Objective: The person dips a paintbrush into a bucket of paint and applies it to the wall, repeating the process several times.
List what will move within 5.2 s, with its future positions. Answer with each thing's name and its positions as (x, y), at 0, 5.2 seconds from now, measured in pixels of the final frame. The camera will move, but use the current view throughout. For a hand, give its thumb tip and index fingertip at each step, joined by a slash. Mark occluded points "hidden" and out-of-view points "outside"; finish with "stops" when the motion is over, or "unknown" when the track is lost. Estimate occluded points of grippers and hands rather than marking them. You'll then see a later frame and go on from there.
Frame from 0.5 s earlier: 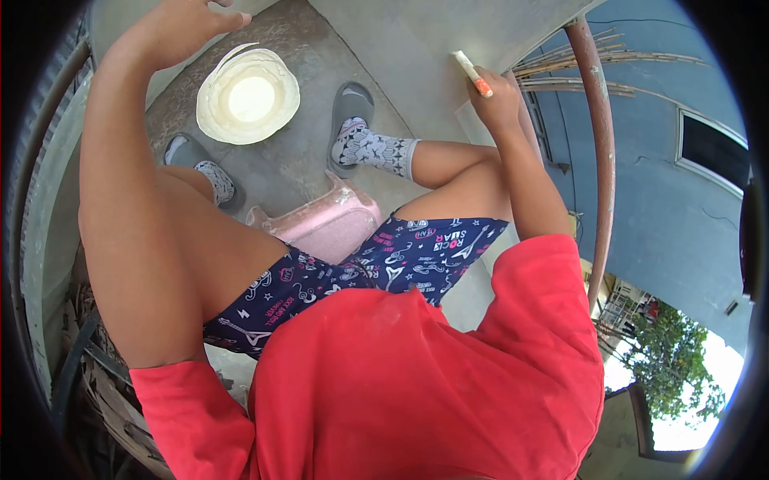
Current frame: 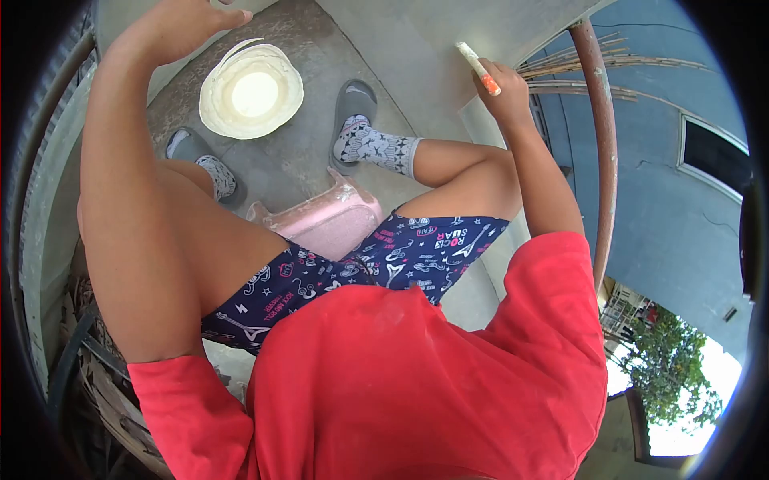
paintbrush with orange-tipped handle: (476, 66) (266, 95)
left hand: (235, 15)/outside (160, 51)/(147, 31)
right hand: (479, 68)/(481, 58) (262, 100)/(263, 85)

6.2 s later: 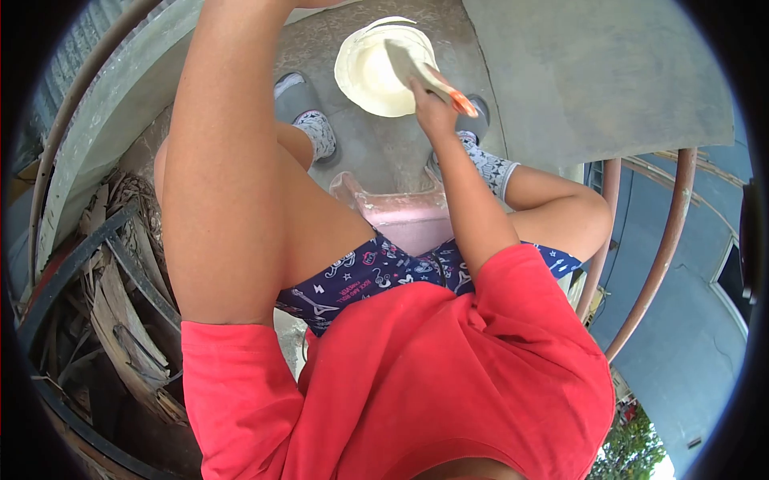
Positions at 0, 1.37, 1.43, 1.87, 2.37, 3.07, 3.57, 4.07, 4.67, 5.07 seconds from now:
paintbrush with orange-tipped handle: (424, 74) hidden hidden (548, 105) (538, 101) (534, 73) (573, 105) (530, 132) (564, 139) (555, 145)

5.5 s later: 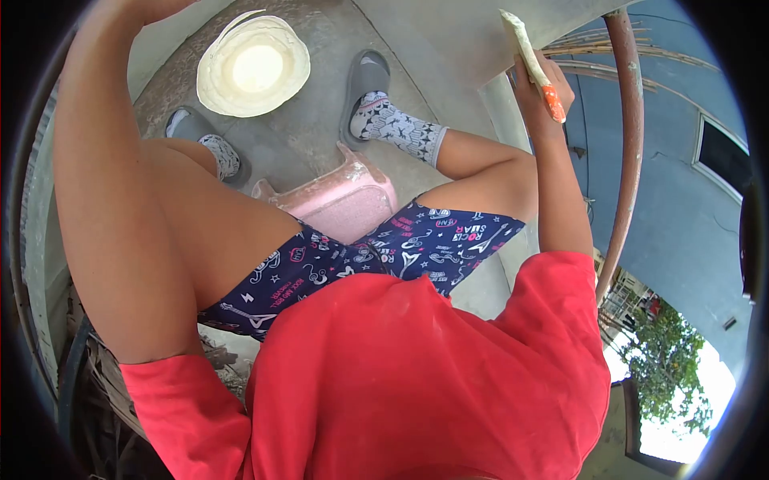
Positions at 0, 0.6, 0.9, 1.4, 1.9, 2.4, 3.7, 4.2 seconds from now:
paintbrush with orange-tipped handle: (530, 61) (594, 59) (545, 37) (449, 73) (465, 70) (442, 78) (487, 52) (522, 41)
right hand: (514, 57)/(521, 52) (566, 39)/(574, 33) (534, 40)/(541, 33) (461, 79)/(464, 74) (471, 77)/(475, 72) (452, 80)/(458, 78) (491, 60)/(496, 61) (513, 42)/(520, 37)

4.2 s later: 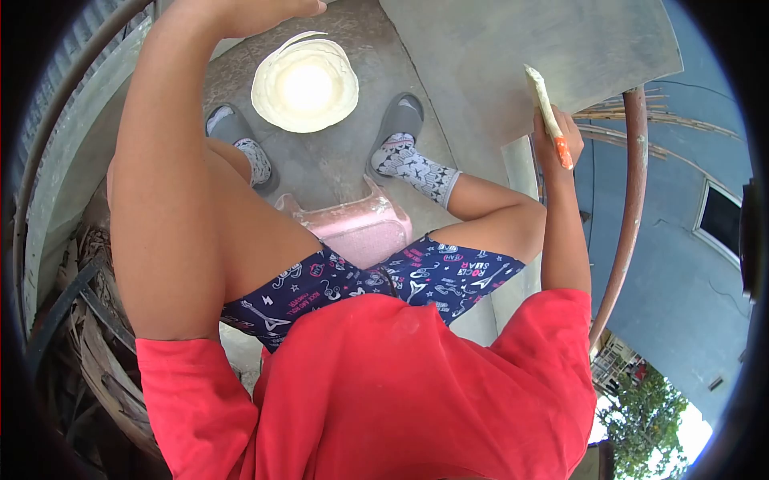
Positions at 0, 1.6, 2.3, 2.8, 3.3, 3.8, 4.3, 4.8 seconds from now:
paintbrush with orange-tipped handle: (546, 110) hidden hidden (329, 88) (326, 95) (341, 89) (424, 36) (424, 39)

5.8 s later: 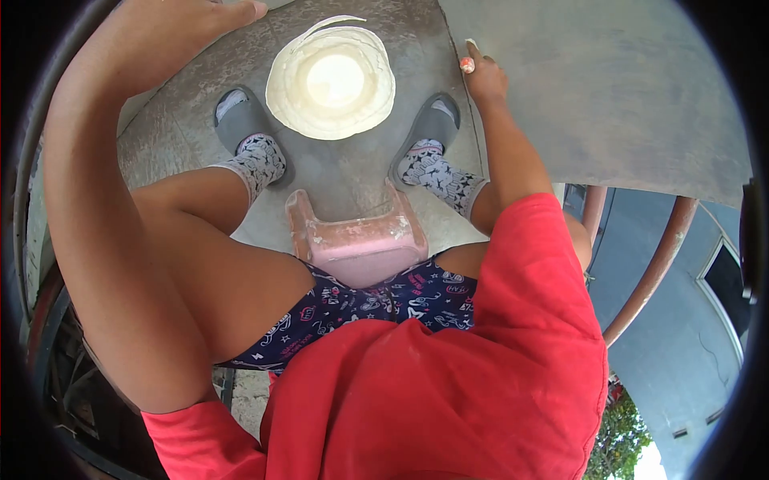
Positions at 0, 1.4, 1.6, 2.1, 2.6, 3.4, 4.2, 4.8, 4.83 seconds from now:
paintbrush with orange-tipped handle: (469, 56) (506, 74) (544, 87) (550, 82) (459, 86) (470, 43) (479, 18) (453, 14) (451, 13)
left hand: (248, 11)/outside (255, 30)/outside (326, 19)/outside (318, 11)/outside (231, 32)/(211, 0) (257, 17)/outside (242, 31)/outside unknown
right hand: (473, 62)/(470, 40) (506, 81)/(505, 54) (529, 84)/(535, 57) (538, 89)/(543, 59) (461, 92)/(461, 69) (471, 49)/(470, 26) (468, 27)/(469, 1) (458, 20)/outside (454, 20)/outside

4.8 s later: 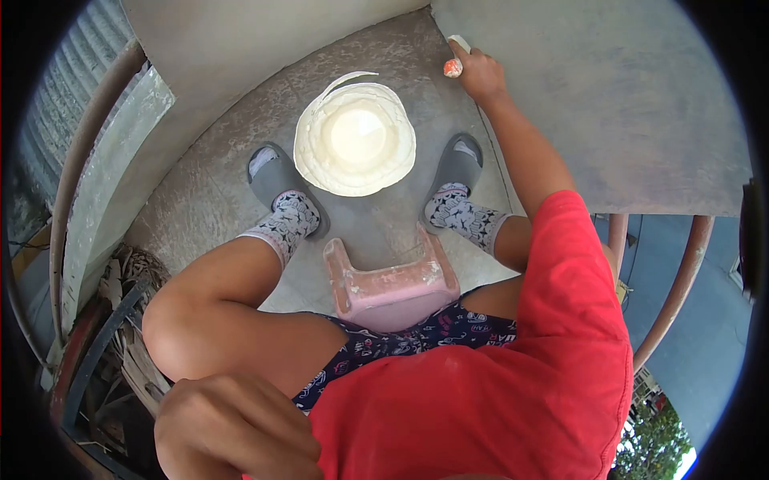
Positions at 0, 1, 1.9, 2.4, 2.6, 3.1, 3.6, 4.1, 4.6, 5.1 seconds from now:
paintbrush with orange-tipped handle: (455, 55) (481, 62) (367, 137) (369, 158) (370, 165) (368, 168) (384, 156) (392, 152) (450, 25) (432, 26)
right hand: (460, 61)/(451, 38) (463, 65)/(476, 34) (359, 145)/(359, 120) unknown

